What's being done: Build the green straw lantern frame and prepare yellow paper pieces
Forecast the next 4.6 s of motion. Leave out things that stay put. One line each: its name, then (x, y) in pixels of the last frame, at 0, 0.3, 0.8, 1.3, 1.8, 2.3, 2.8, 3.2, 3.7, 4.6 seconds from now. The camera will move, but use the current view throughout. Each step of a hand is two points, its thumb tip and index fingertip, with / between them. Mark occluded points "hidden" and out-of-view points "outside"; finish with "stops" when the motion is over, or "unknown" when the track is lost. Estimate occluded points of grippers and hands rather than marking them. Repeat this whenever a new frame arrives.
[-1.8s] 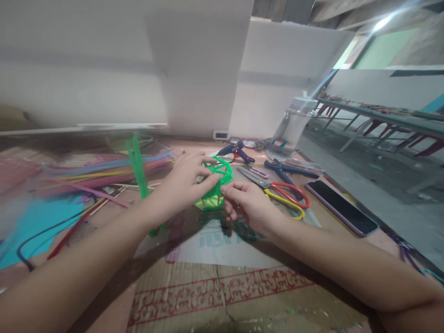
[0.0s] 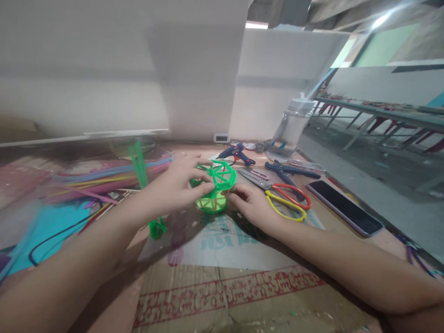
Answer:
left hand: (214, 186)/(212, 189) (215, 186)/(212, 191) (201, 163)/(201, 164) (195, 154)/(193, 169) (189, 152)/(189, 160) (193, 160)/(191, 163) (199, 163)/(199, 167) (199, 162)/(192, 168) (207, 177)/(204, 180) (197, 161)/(189, 170)
right hand: (227, 195)/(222, 198) (226, 194)/(222, 198) (228, 192)/(223, 195) (229, 186)/(225, 187) (229, 186)/(226, 189) (228, 185)/(226, 190) (228, 189)/(224, 191) (228, 190)/(223, 191) (231, 184)/(229, 191) unknown

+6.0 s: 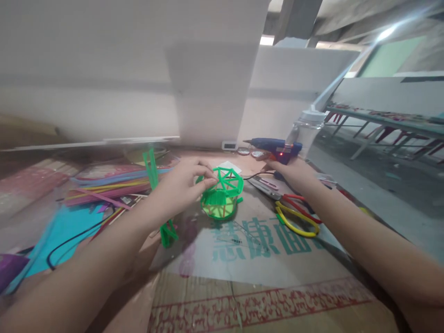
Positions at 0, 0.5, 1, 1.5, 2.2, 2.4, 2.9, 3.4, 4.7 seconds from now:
blue hot glue gun: (275, 148) (281, 187) (274, 195) stops
left hand: (218, 179)/(215, 187) (225, 187)/(219, 198) (225, 188)/(214, 201) stops
right hand: (265, 161)/(261, 160) (266, 199)/(268, 199) (256, 206)/(266, 201) stops

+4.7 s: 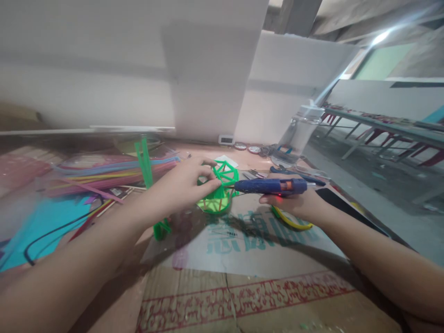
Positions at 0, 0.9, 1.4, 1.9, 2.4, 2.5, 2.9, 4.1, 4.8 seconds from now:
green straw lantern frame: (217, 188) (218, 188) (217, 187) (217, 188) (220, 186) (219, 186) (218, 187) (221, 187) (226, 189)
blue hot glue gun: (273, 187) (273, 186) (271, 185) (276, 183) (243, 147) (240, 149) (241, 153) stops
short green straw piece: hidden hidden hidden hidden hidden hidden hidden (244, 183) (256, 173)
left hand: (223, 181)/(212, 193) (223, 181)/(212, 193) (223, 180)/(213, 192) (222, 181)/(212, 191) (224, 181)/(211, 193) (223, 181)/(210, 193) (223, 181)/(211, 194) (236, 185)/(234, 182) (238, 195)/(240, 200)
right hand: (255, 197)/(263, 196) (254, 198)/(261, 195) (253, 197)/(256, 187) (259, 194)/(268, 194) (240, 156)/(243, 153) (237, 158)/(240, 155) (256, 163)/(258, 157) (247, 190)/(244, 185) (254, 180)/(258, 187)

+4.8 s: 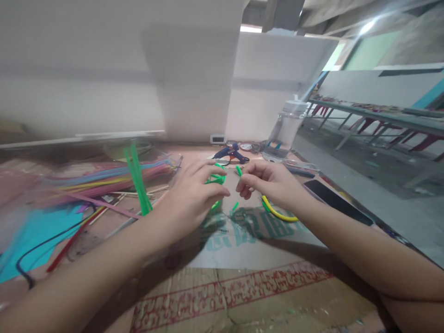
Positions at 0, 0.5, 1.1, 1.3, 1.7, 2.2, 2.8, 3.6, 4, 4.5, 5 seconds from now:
green straw lantern frame: (212, 188) (205, 186) (204, 187) (203, 187) (204, 187) (204, 187) (202, 187) (207, 186) (211, 185) stops
short green straw piece: (239, 171) (222, 188) (213, 190) (213, 191) (213, 191) (212, 191) hidden hidden hidden hidden hidden
left hand: (223, 193)/(227, 197) (207, 175)/(206, 181) (210, 181)/(206, 188) (213, 179)/(208, 188) (213, 181)/(207, 190) (212, 180)/(207, 190) (206, 177)/(204, 176) (191, 159)/(193, 167) (219, 199)/(219, 174) (218, 195)/(216, 182) (220, 193)/(215, 179)
right hand: (236, 177)/(242, 184) (216, 191)/(225, 200) (209, 191)/(217, 202) (209, 192)/(218, 204) (209, 192)/(217, 205) (210, 191)/(216, 205) (222, 185)/(224, 188) (229, 182)/(232, 191) (222, 185)/(223, 198) (218, 188)/(222, 198) (218, 187)/(221, 198)

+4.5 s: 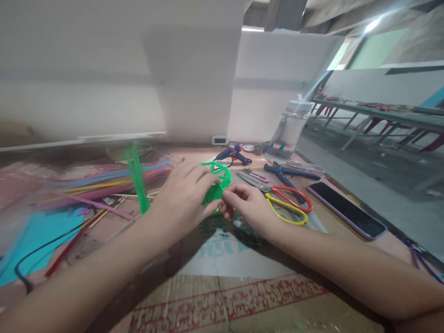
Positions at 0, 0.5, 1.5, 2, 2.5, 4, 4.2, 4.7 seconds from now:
left hand: (220, 198)/(217, 185) (221, 197)/(216, 182) (218, 186)/(213, 199) (212, 182)/(212, 192) (217, 218)/(212, 184) (214, 202)/(213, 185) (214, 203)/(216, 187) (217, 205)/(219, 186)
right hand: (219, 191)/(223, 202) (219, 190)/(223, 201) (214, 197)/(220, 210) (225, 190)/(224, 207) (225, 194)/(225, 200) (226, 195)/(230, 209) stops

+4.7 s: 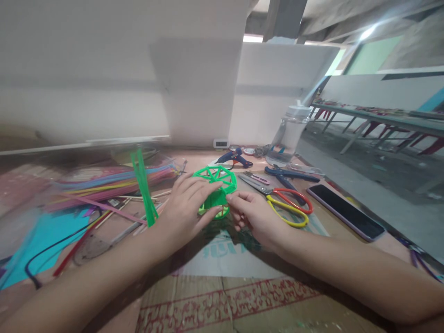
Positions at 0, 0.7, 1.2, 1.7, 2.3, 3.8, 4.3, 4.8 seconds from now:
left hand: (220, 206)/(222, 188) (143, 150)/(143, 160) (169, 163)/(166, 176) (198, 167)/(196, 172) (214, 214)/(209, 175) (222, 207)/(221, 192) (192, 182)/(193, 185) (141, 176)/(136, 184)
right hand: (223, 195)/(232, 208) (242, 188)/(239, 187) (254, 188)/(251, 189) (251, 197)/(247, 197) (241, 188)/(237, 186) (231, 207)/(226, 208) (236, 202)/(229, 202) (235, 191)/(230, 187)

